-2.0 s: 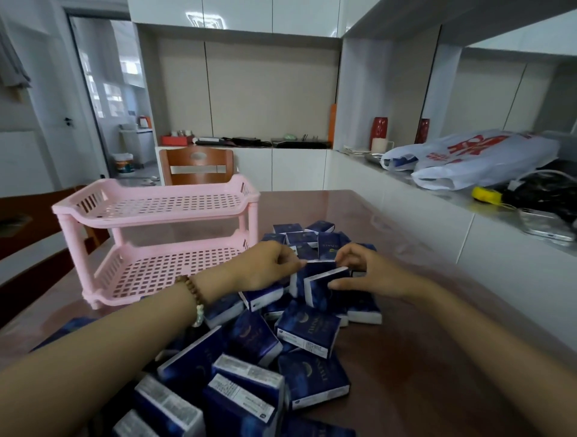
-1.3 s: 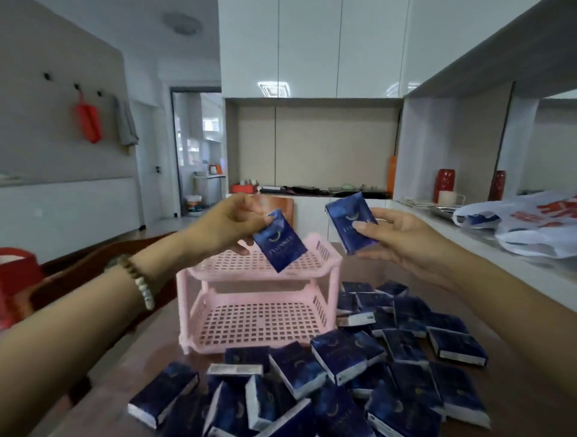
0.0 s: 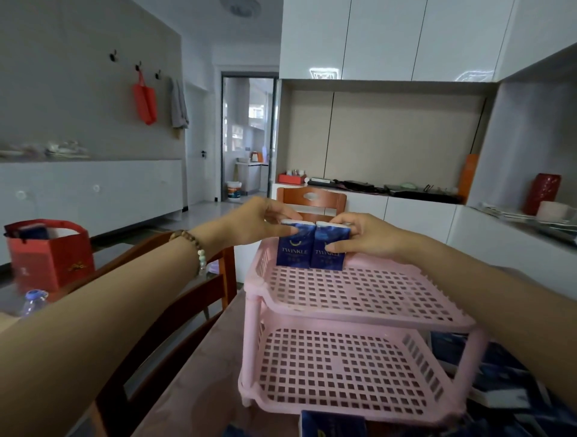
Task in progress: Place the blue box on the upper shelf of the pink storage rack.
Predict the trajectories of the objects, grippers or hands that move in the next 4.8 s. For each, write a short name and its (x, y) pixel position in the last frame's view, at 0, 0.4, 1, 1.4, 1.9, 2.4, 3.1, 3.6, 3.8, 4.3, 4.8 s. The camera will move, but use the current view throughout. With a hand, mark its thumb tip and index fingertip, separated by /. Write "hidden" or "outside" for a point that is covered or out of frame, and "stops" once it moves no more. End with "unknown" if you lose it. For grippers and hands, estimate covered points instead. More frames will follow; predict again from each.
small blue box: outside outside outside outside outside outside outside (353, 389) (363, 305) (379, 212) (376, 236)
small blue box: outside outside outside outside outside outside outside (463, 407) (489, 343) (465, 229) (425, 235)
left hand: (293, 229)/(301, 221) (300, 241)/(306, 226) (300, 231)/(299, 208) (316, 342)/(314, 295) outside outside (302, 433)/outside (344, 362)/(349, 348) (349, 269)/(356, 254) (366, 206)/(359, 195) (379, 224)/(387, 220)
right hand: (328, 250)/(323, 233) (324, 252)/(318, 232) (336, 233)/(337, 205) (401, 309)/(375, 242) outside outside outside (443, 352)/(432, 361) (481, 289)/(474, 307) (474, 219)/(464, 211) (430, 217)/(424, 212)

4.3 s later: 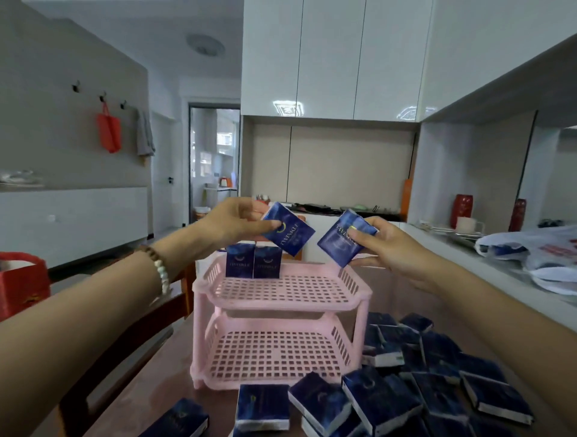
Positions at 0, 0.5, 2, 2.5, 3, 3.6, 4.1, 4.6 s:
small blue box: (288, 229) (298, 247) (294, 262) stops
small blue box: (346, 238) (334, 245) (319, 261) stops
small blue box: (320, 403) (320, 403) (320, 403) (320, 403) (320, 403) (320, 403) (328, 395) (317, 334)
small blue box: (377, 399) (377, 399) (377, 399) (377, 399) (377, 399) (371, 386) (369, 385) (366, 326)
left hand: (277, 225)/(275, 218) (300, 238)/(306, 235) (298, 249)/(302, 240) (299, 243)/(299, 232) (318, 337)/(324, 322) (334, 388)/(309, 374) (339, 415)/(329, 380) (323, 322)/(326, 314)
right hand: (347, 231)/(346, 226) (335, 231)/(334, 228) (315, 253)/(313, 243) (323, 242)/(321, 227) (377, 331)/(362, 308) (385, 396)/(378, 372) (367, 419)/(360, 364) (368, 319)/(359, 296)

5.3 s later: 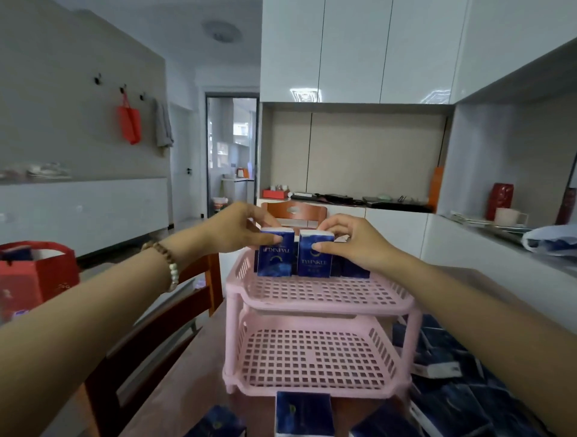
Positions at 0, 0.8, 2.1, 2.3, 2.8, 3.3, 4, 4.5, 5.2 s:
small blue box: (276, 252) (270, 259) (275, 269) stops
small blue box: (316, 254) (302, 259) (306, 268) stops
small blue box: (382, 423) (382, 423) (382, 423) (382, 423) (382, 423) (382, 423) (357, 320) (343, 251) (337, 260)
small blue box: (452, 420) (452, 420) (452, 420) (452, 420) (452, 420) (447, 418) (454, 320) (405, 249) (368, 261)
left hand: (277, 238)/(280, 234) (273, 243)/(277, 230) (330, 362)/(327, 328) (353, 409)/(340, 371) outside/(360, 430) outside/(352, 425) (360, 322)/(347, 298) (348, 237)/(346, 234) (343, 250)/(341, 240)
right hand: (313, 245)/(316, 232) (298, 254)/(301, 233) (398, 393)/(363, 340) (432, 427)/(401, 373) (444, 405)/(458, 388) (438, 424)/(446, 407) (453, 310)/(441, 294) (402, 236)/(397, 222) (366, 253)/(366, 242)

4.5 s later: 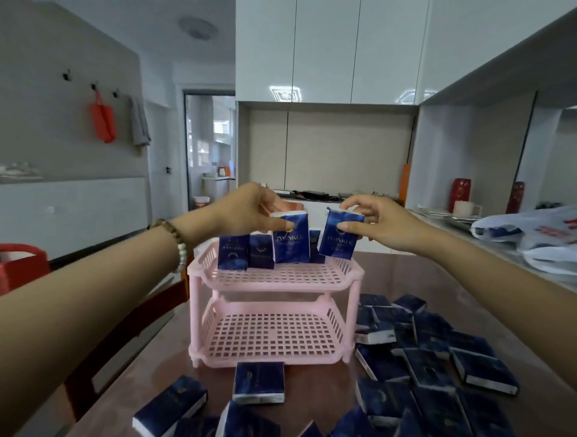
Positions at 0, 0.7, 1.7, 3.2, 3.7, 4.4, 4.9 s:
small blue box: (290, 237) (293, 247) stops
small blue box: (341, 233) (320, 247) (318, 248) (317, 253) stops
small blue box: hidden hidden hidden outside (295, 373) (232, 236) (233, 252)
small blue box: hidden hidden hidden (362, 431) (356, 359) (282, 242) (266, 253)
left hand: (292, 225)/(291, 223) (297, 238)/(295, 229) (294, 242)/(293, 223) outside (303, 363)/(306, 355) (226, 225)/(229, 215) (227, 241)/(233, 234)
right hand: (339, 223)/(336, 211) (318, 240)/(318, 231) (320, 242)/(318, 224) outside/(347, 403) (354, 350)/(351, 333) (290, 231)/(290, 218) (271, 246)/(269, 232)

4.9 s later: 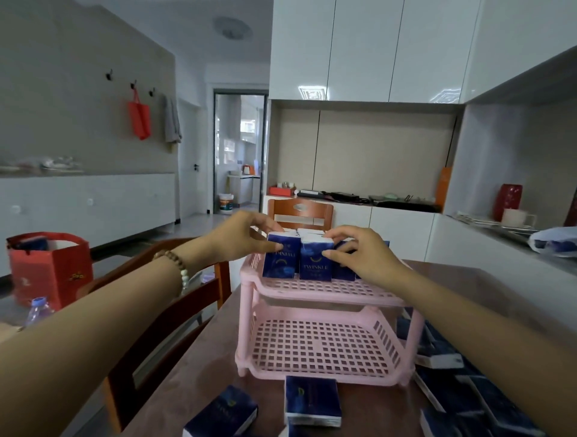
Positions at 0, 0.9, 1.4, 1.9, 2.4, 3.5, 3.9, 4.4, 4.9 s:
small blue box: (222, 414) (222, 414) (222, 414) (222, 414) (226, 420) (333, 255) (358, 250) (352, 261) (348, 264)
small blue box: outside outside outside outside outside (408, 269) (397, 256) (383, 267) (377, 264)
left hand: (278, 243)/(283, 236) (276, 243)/(278, 228) (297, 302)/(297, 275) (239, 407)/(238, 380) (233, 420)/(246, 379) (334, 237)/(336, 226) (363, 237)/(360, 228) (361, 247)/(357, 241) (352, 256)/(356, 244)
right hand: (324, 251)/(322, 236) (315, 247)/(314, 227) (334, 307)/(320, 278) outside/(293, 422) outside/(282, 429) (405, 246)/(394, 237) (394, 240)/(390, 231) (383, 249)/(380, 241) (378, 261)/(374, 243)

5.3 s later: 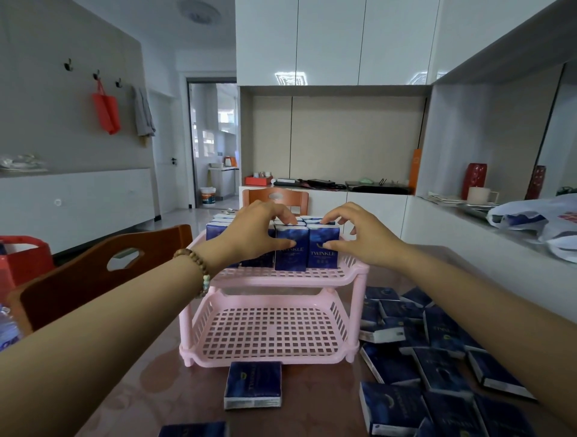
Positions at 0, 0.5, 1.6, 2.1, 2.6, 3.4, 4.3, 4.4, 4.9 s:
small blue box: (193, 431) (193, 431) (193, 431) (198, 430) (197, 418) (191, 244) (222, 250) stops
small blue box: (253, 385) (253, 385) (253, 385) (260, 399) (261, 413) (273, 245) (257, 252) stops
left hand: (294, 241)/(296, 223) (283, 254)/(287, 226) (200, 436)/(221, 397) outside/(211, 423) outside/(207, 406) (197, 226)/(200, 216) (221, 234)/(224, 225) (221, 236)/(223, 226) (217, 236)/(218, 221)
right hand: (325, 243)/(322, 222) (324, 246)/(318, 217) (254, 389)/(250, 374) (260, 408)/(253, 375) (253, 427)/(261, 387) (273, 227)/(271, 219) (266, 238)/(265, 227) (266, 238)/(264, 227) (264, 236)/(265, 220)

